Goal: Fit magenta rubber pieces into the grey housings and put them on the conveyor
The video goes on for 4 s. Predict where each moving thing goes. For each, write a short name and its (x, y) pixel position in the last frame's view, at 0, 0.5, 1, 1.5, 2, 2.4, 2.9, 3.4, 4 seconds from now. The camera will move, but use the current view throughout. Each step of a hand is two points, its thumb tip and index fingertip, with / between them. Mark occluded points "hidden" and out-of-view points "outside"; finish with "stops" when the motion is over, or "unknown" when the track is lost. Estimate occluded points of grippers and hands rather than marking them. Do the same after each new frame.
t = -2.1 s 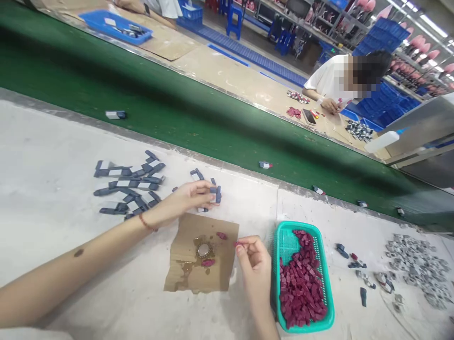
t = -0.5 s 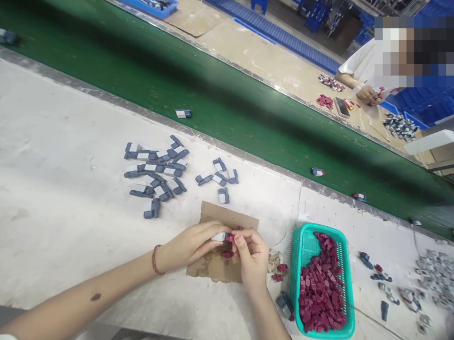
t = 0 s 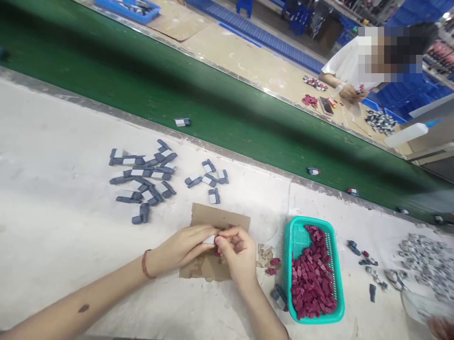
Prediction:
grey housing: (209, 240) (232, 228) (259, 151) (350, 180) stops
magenta rubber piece: (216, 241) (241, 230) (263, 155) (355, 184) stops
grey housing: (182, 122) (182, 122) (182, 122) (217, 131) (209, 212) (202, 216) (203, 223) (203, 233) (211, 250)
magenta rubber piece: hidden hidden hidden (303, 250) (235, 242) (213, 242) (223, 233) (213, 234) (221, 252)
left hand: (213, 243)/(221, 243) (235, 235)/(240, 227) (252, 151)/(256, 147) (220, 135)/(221, 139) (216, 213)/(212, 208) (209, 222)/(214, 212) (208, 227)/(219, 224) (209, 240)/(221, 236) (209, 250)/(216, 249)
right hand: (215, 236)/(219, 240) (289, 251)/(282, 254) (298, 260)/(292, 262) (305, 251)/(298, 246) (239, 238)/(239, 242) (221, 240)/(214, 250) (230, 230)/(229, 235) (223, 233)/(219, 238) (223, 250)/(217, 253)

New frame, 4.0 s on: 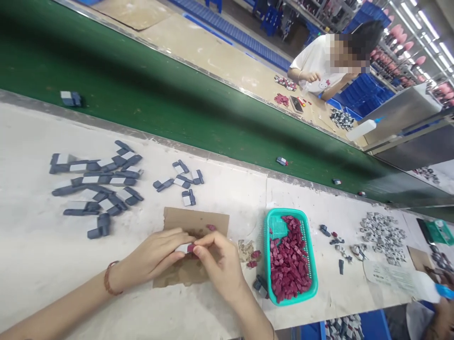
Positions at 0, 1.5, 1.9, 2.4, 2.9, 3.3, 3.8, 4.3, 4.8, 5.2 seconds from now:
grey housing: (182, 248) (249, 150) stops
magenta rubber piece: (191, 248) (251, 145) stops
grey housing: (71, 98) (71, 98) (141, 111) (152, 200) (150, 209) (148, 208) (162, 216) (170, 231) (167, 235) (175, 243)
magenta rubber piece: hidden hidden (281, 253) (202, 238) (170, 237) (170, 230) (181, 226) (174, 225) (171, 230) (182, 240)
left hand: (184, 251)/(193, 249) (182, 124)/(178, 116) (155, 119)/(155, 115) (183, 203)/(187, 198) (179, 217)/(182, 213) (177, 216)/(184, 211) (178, 224)/(188, 226) (184, 239)/(194, 240) (183, 244)/(191, 245) (184, 250)/(192, 249)
right hand: (198, 247)/(193, 251) (281, 239)/(275, 236) (272, 240)/(261, 233) (209, 235)/(206, 230) (193, 239)/(189, 247) (198, 238)/(190, 245) (209, 229)/(203, 234) (202, 229)/(194, 234) (198, 239)/(189, 245) (194, 246)/(190, 258)

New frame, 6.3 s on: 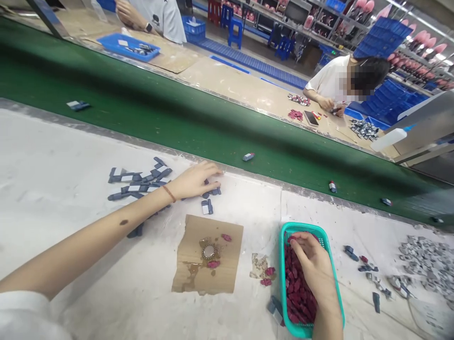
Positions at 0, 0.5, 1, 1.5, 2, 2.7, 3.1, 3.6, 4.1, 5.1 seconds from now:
grey housing: (216, 190) (217, 190) (187, 217) (189, 222) (198, 229) (196, 241) (197, 245) (197, 242) (215, 201) (242, 157)
magenta rubber piece: (292, 241) (224, 244) (205, 248) (209, 244) (217, 240) (202, 239) (204, 243) (207, 240) (226, 202) (248, 154)
grey housing: (78, 105) (78, 105) (78, 105) (78, 105) (78, 105) (78, 105) (78, 105) (78, 105) (78, 105) (204, 163)
left hand: (221, 183)/(223, 178) (221, 197)/(224, 190) (194, 213)/(190, 211) (194, 222)/(204, 219) (204, 232)/(206, 237) (201, 245)/(206, 249) (203, 249)/(203, 256) (202, 243)/(206, 247) (221, 203)/(220, 201) (207, 165)/(209, 163)
right hand: (291, 239)/(289, 237) (228, 246)/(224, 243) (211, 251)/(202, 253) (214, 248)/(206, 249) (221, 241)/(220, 239) (209, 241)/(204, 241) (209, 246)/(203, 246) (234, 250)/(225, 240) (292, 259)/(285, 259) (255, 249)/(256, 244)

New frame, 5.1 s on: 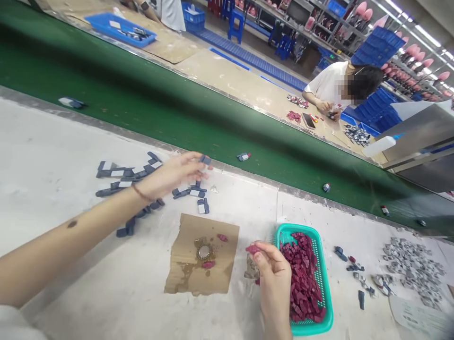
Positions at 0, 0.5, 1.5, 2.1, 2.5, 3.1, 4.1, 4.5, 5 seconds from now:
grey housing: (204, 162) (184, 226) (191, 229) (191, 230) (190, 232) (210, 233) (245, 161) stops
magenta rubber piece: (253, 249) (189, 245) (207, 234) (198, 230) (199, 232) (220, 234) (252, 163) stops
grey housing: (72, 103) (72, 103) (72, 103) (72, 103) (72, 103) (72, 103) (189, 146) (198, 156) (183, 218)
magenta rubber piece: hidden hidden hidden hidden hidden hidden (291, 263) (244, 250) (201, 245)
left hand: (207, 164)/(207, 162) (197, 229)/(199, 219) (201, 242)/(203, 237) (201, 245)/(205, 242) (201, 245)/(207, 243) (202, 242)/(203, 235) (194, 150)/(192, 145) (204, 157)/(197, 159) (199, 230)/(196, 223)
right hand: (253, 251)/(253, 245) (206, 253)/(196, 254) (220, 244)/(217, 243) (212, 243)/(208, 243) (212, 246)/(206, 246) (280, 250)/(273, 247) (287, 259)/(281, 256) (244, 250)/(243, 247) (208, 254)/(199, 256)

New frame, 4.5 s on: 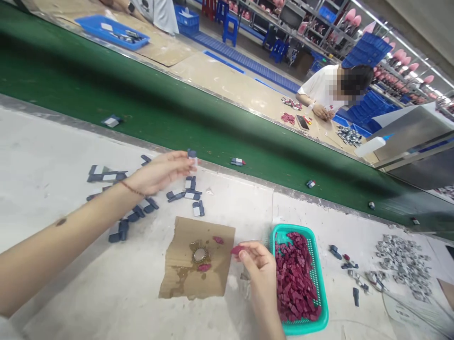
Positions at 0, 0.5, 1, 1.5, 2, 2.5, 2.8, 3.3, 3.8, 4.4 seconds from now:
grey housing: (192, 159) (175, 220) (174, 225) (179, 232) (182, 236) (189, 242) (215, 244) (251, 169) stops
magenta rubber piece: (238, 250) (192, 245) (193, 241) (199, 234) (190, 233) (197, 238) (229, 246) (260, 173) stops
grey housing: (111, 121) (111, 121) (111, 121) (111, 121) (111, 121) (111, 121) (111, 121) (111, 121) (214, 155) (194, 227)
left hand: (198, 160)/(192, 162) (194, 233)/(191, 226) (192, 236)/(192, 228) (194, 246)/(187, 239) (196, 252)/(190, 247) (198, 254)/(195, 251) (208, 250)/(211, 239) (229, 165)/(231, 158) (210, 156)/(212, 153) (201, 225)/(200, 220)
right hand: (239, 251)/(238, 248) (203, 256)/(194, 259) (208, 253)/(200, 256) (214, 244)/(213, 244) (203, 248)/(199, 250) (204, 251)/(196, 253) (241, 253)/(234, 252) (279, 251)/(271, 248) (283, 253)/(272, 246) (236, 258)/(230, 255)

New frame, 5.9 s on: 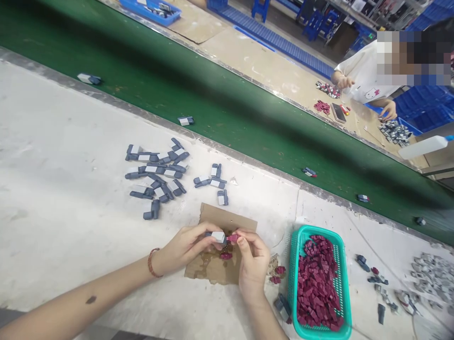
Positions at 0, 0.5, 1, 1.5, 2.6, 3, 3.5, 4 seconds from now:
grey housing: (219, 238) (218, 241) (217, 241) (255, 256) (299, 169) stops
magenta rubber piece: (233, 238) (229, 242) (227, 244) (272, 262) (305, 170) stops
grey housing: (186, 121) (186, 121) (186, 121) (186, 121) (249, 163) (221, 216) (219, 219) (217, 222)
magenta rubber piece: hidden hidden hidden hidden (317, 265) (244, 250) (224, 244) (223, 243)
left hand: (214, 237)/(221, 237) (216, 239)/(221, 243) (218, 241)/(221, 243) (239, 248)/(239, 249) (252, 156)/(253, 159) (229, 215)/(228, 206) (220, 221)/(220, 214) (225, 228)/(221, 221)
right hand: (238, 236)/(233, 235) (233, 237)/(230, 238) (229, 239)/(224, 247) (263, 255)/(254, 252) (321, 267)/(314, 258) (246, 253)/(242, 249) (229, 251)/(217, 247) (229, 249)/(216, 248)

